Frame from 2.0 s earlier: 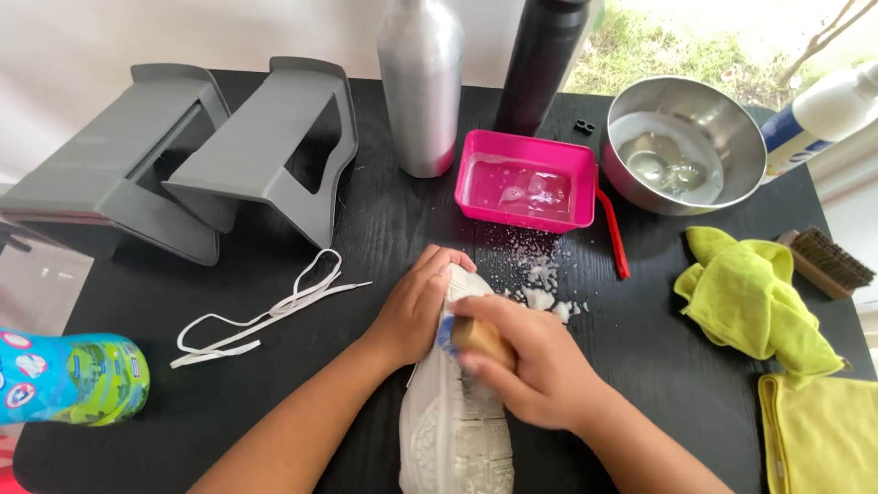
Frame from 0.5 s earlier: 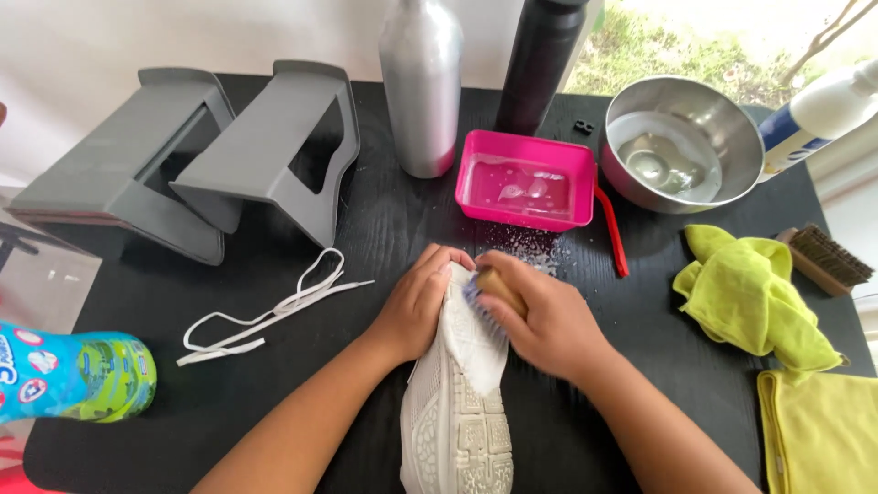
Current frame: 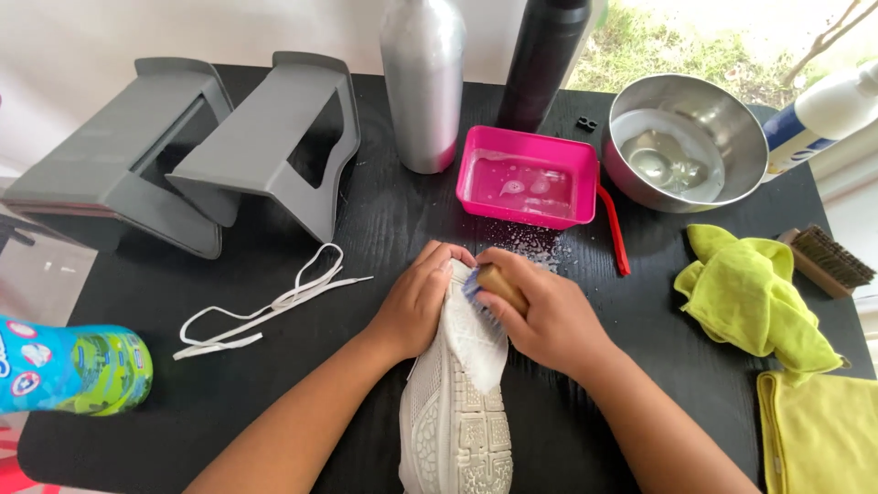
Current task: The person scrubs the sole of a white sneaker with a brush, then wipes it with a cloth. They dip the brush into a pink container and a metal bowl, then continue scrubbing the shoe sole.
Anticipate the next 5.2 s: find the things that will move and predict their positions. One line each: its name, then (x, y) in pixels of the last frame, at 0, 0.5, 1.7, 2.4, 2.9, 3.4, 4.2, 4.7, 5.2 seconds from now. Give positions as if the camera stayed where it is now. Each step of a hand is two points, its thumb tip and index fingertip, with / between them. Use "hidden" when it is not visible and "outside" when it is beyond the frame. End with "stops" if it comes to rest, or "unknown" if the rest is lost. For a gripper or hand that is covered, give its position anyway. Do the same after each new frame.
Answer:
wooden scrub brush with blue bristles: (494, 288) (496, 287) (485, 320) (499, 286) (491, 315) (486, 335) (493, 307) (497, 301) (496, 309)
right hand: (482, 299)/(472, 258) (484, 298)/(478, 253) (470, 333)/(465, 290) (487, 304)/(484, 266) (480, 332)/(474, 289) (473, 341)/(464, 283) (474, 328)/(469, 276) (480, 316)/(472, 261) (482, 323)/(472, 268)

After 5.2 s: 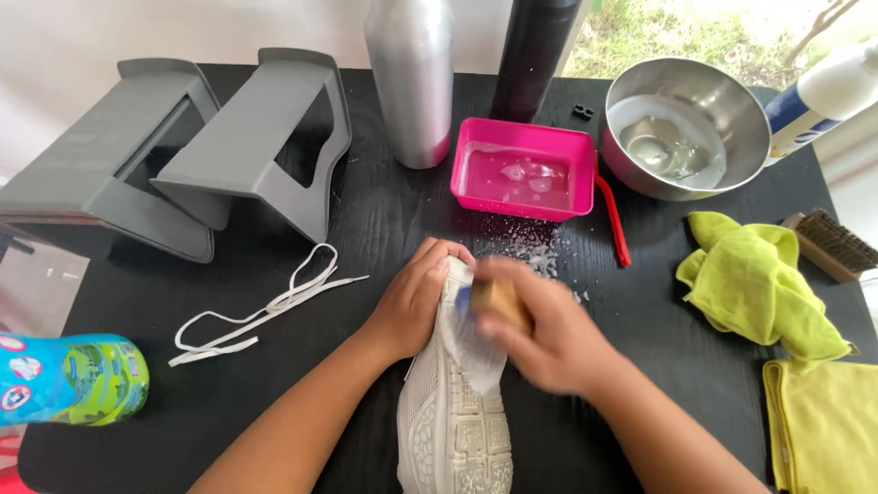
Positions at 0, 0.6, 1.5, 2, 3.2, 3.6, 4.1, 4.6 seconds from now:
white sneaker: (456, 388) (452, 390) (454, 386) (455, 392) (456, 388) (456, 392) (432, 372) (429, 372)
wooden scrub brush with blue bristles: (492, 305) (485, 296) (484, 313) (489, 299) (482, 324) (492, 319) (552, 279) (533, 290)
left hand: (439, 260)/(469, 266) (436, 265)/(466, 267) (437, 262)/(465, 268) (436, 268)/(467, 269) (435, 266)/(465, 268) (442, 260)/(465, 263) (416, 255)/(468, 226) (408, 232)/(465, 226)
right hand: (478, 319)/(466, 263) (475, 309)/(468, 273) (479, 331)/(467, 284) (476, 316)/(465, 265) (481, 334)/(470, 286) (482, 335)/(466, 284) (555, 282)/(554, 228) (538, 294)/(537, 233)

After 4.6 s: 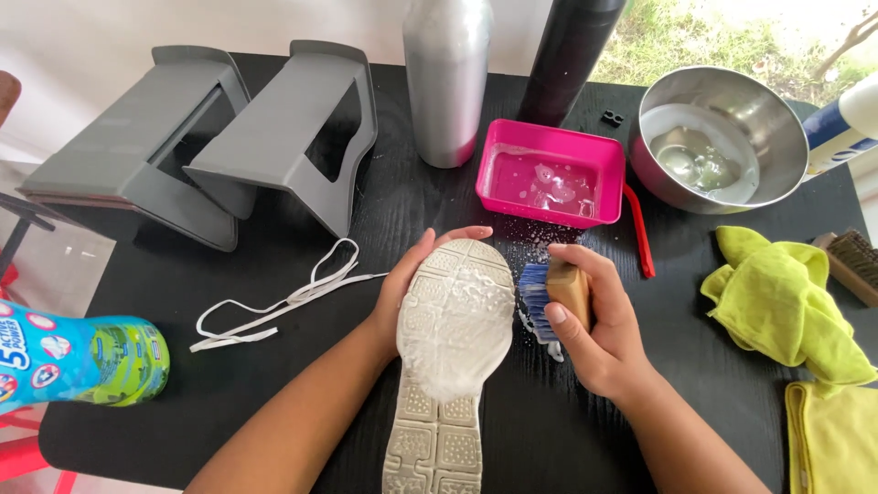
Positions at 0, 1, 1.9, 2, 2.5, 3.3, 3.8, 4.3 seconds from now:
white sneaker: (446, 373) (436, 405) (440, 394) (436, 393) (434, 395) (437, 391) (442, 392) (446, 390)
wooden scrub brush with blue bristles: (558, 298) (496, 327) (500, 323) (483, 378) (482, 361) (483, 348) (496, 332) (510, 310)
left hand: (432, 232)/(489, 228) (492, 267)/(505, 290) (483, 258)/(500, 282) (483, 259)/(501, 281) (482, 258)/(500, 281) (476, 258)/(499, 276) (469, 256)/(494, 272) (466, 255)/(492, 271)
right hand: (563, 302)/(566, 241) (487, 354)/(476, 316) (489, 346)/(479, 307) (482, 383)/(463, 348) (479, 381)/(461, 345) (469, 374)/(461, 335) (490, 350)/(486, 307) (497, 331)/(495, 288)

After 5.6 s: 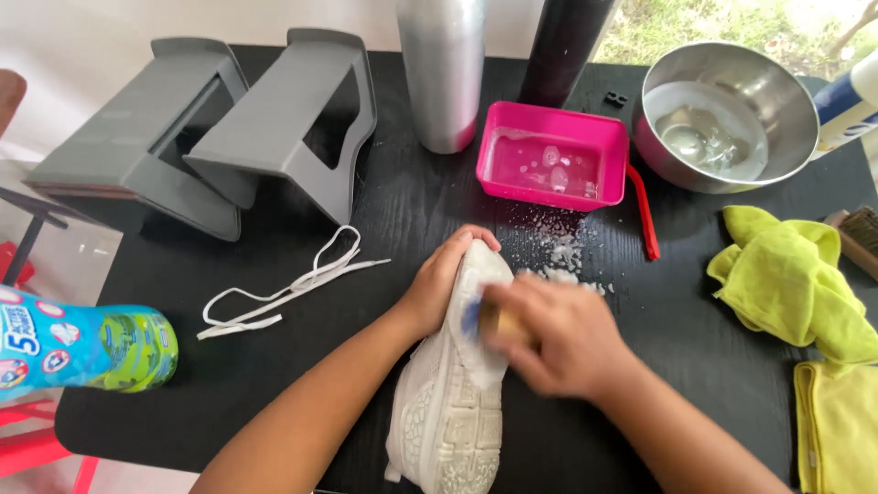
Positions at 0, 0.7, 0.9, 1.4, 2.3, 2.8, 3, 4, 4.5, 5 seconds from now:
wooden scrub brush with blue bristles: (497, 322) (486, 379) (512, 302) (508, 316) (524, 297) (537, 290) (567, 281) (518, 349) (490, 353) (492, 337)
left hand: (467, 240)/(497, 252) (470, 239)/(495, 255) (471, 240)/(494, 259) (470, 235)/(499, 253) (452, 228)/(482, 242) (448, 216)/(509, 226) (443, 219)/(516, 234) (434, 233)/(486, 234) (459, 252)/(488, 263) (454, 246)/(482, 253)
right hand: (493, 352)/(483, 292) (495, 396)/(461, 343) (496, 326)/(492, 274) (499, 355)/(484, 299) (517, 322)/(510, 257) (525, 307)/(530, 250) (559, 297)/(571, 233) (524, 378)/(510, 302) (497, 374)/(481, 314) (491, 347)/(479, 302)

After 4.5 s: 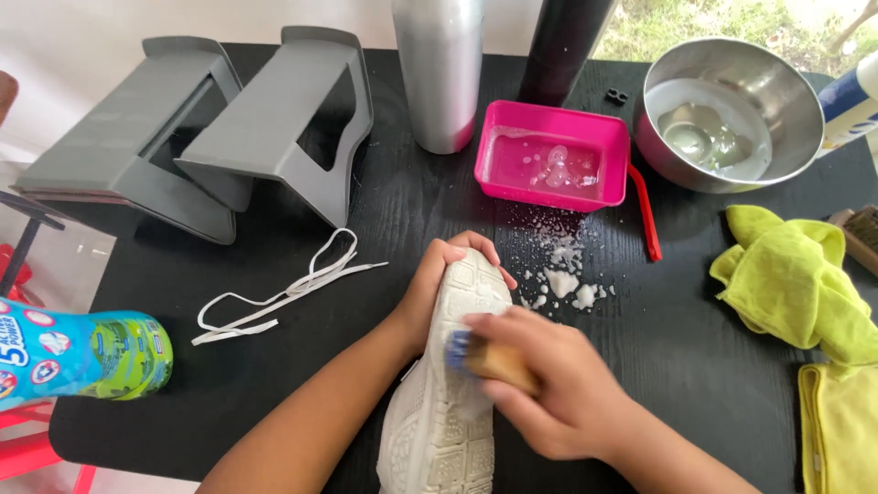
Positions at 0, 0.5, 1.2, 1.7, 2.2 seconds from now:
wooden scrub brush with blue bristles: (491, 360) (494, 342) (494, 355) (496, 326) (510, 296)
right hand: (499, 381)/(482, 319) (493, 353)/(480, 305) (495, 365)/(487, 307) (490, 344)/(484, 293) (497, 314)/(492, 268)

